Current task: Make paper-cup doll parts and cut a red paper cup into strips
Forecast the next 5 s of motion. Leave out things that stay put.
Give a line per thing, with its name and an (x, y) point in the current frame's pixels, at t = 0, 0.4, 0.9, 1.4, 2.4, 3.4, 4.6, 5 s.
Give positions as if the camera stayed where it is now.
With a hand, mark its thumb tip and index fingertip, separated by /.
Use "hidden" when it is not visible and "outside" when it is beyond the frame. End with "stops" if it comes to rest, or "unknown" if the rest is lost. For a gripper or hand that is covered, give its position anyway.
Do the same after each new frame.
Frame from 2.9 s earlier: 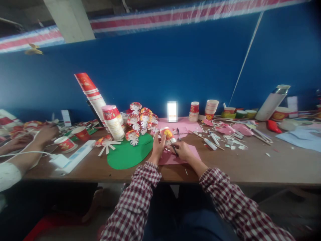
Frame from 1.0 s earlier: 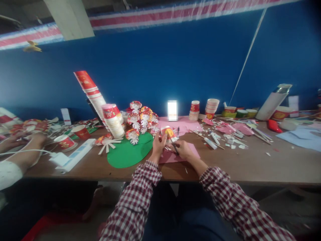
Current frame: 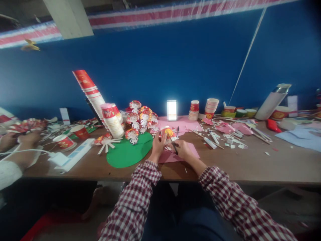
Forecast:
black-handled scissors: (174, 145) (173, 146) (174, 146) (174, 145) (174, 145) (172, 147) (202, 146) (199, 150)
right hand: (168, 145)/(174, 151) (167, 148)/(171, 152) (168, 145)/(173, 151) (168, 145)/(172, 150) (175, 147)/(174, 150) (167, 149)/(170, 151) (203, 149)/(206, 148) (202, 155)/(205, 151)

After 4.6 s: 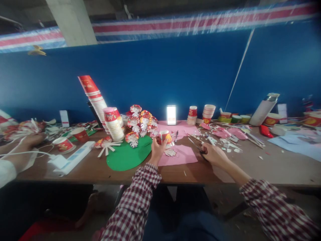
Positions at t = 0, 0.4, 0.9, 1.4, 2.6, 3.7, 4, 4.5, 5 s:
red paper cup with cut strips: (166, 138) (167, 138) (169, 139) (168, 137) (166, 138) (172, 136) (175, 135) (176, 134) (180, 136)
black-handled scissors: (200, 149) (197, 154) (196, 151) (193, 151) (192, 148) (197, 144) stops
left hand: (167, 139)/(161, 137) (166, 138)/(162, 137) (165, 140)/(163, 136) (165, 139)/(162, 134) (160, 136)/(161, 132) (163, 135)/(165, 135) (165, 132)/(167, 135) (176, 139)/(171, 130) (179, 146)/(180, 135)
right hand: (201, 153)/(204, 152) (200, 158)/(203, 155) (201, 156)/(202, 153) (191, 154)/(192, 150) (193, 150)/(193, 144) (175, 137)/(175, 128) (178, 134)/(178, 127) (178, 133)/(177, 128) (181, 130)/(178, 129)

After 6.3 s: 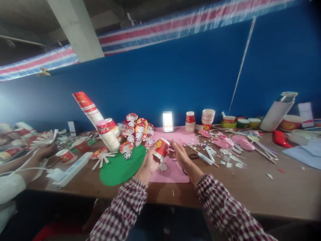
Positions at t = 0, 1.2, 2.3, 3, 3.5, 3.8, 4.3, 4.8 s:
red paper cup with cut strips: (161, 149) (174, 142) (171, 141) (169, 144) (172, 144) (173, 144) (169, 144) (168, 145)
small white paper cutout: (162, 167) (157, 162) hidden hidden (155, 157) stops
left hand: (157, 144)/(162, 142) (155, 162)/(159, 162) (164, 139)/(167, 141) (160, 143)/(170, 141) (178, 157)/(179, 149) (167, 149)/(169, 145) (170, 149)/(169, 144) (171, 149)/(172, 142)
right hand: (174, 143)/(169, 142) (182, 136)/(176, 140) (177, 139)/(173, 140) unknown

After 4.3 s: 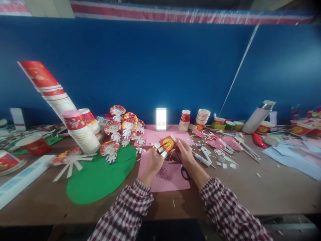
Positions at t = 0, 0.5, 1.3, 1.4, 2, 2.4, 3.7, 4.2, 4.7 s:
red paper cup with cut strips: (167, 145) (167, 147) (166, 145) (166, 145) (169, 147) (172, 145) (179, 147) (177, 148) (172, 150)
left hand: (169, 150)/(168, 145) (172, 152)/(171, 143) (158, 143)/(166, 139) (158, 143)/(166, 139) (157, 142)/(167, 142) (158, 140)/(162, 148) (175, 156)/(177, 150) (174, 154)/(178, 151) (166, 146)/(168, 142)
right hand: (177, 140)/(173, 140) (177, 141)/(171, 143) (174, 145)/(173, 137) (175, 144)/(174, 138) (174, 144)/(175, 139) (181, 140)/(181, 141) unknown

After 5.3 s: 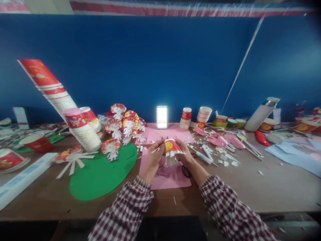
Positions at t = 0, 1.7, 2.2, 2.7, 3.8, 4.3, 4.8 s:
red paper cup with cut strips: (171, 150) (173, 155) (171, 154) (171, 154) (160, 145) (168, 145) (172, 149)
left hand: (167, 144)/(167, 141) (168, 146)/(170, 146) (170, 146)/(172, 143) (171, 145)/(173, 144) (159, 139)/(163, 138) (162, 141)/(166, 141) (168, 145)/(170, 143)
right hand: (172, 148)/(172, 145) (169, 147)/(170, 146) (172, 143)/(172, 149) (171, 143)/(170, 149) (169, 150)/(166, 140) (173, 143)/(166, 144) (174, 143)/(168, 144)

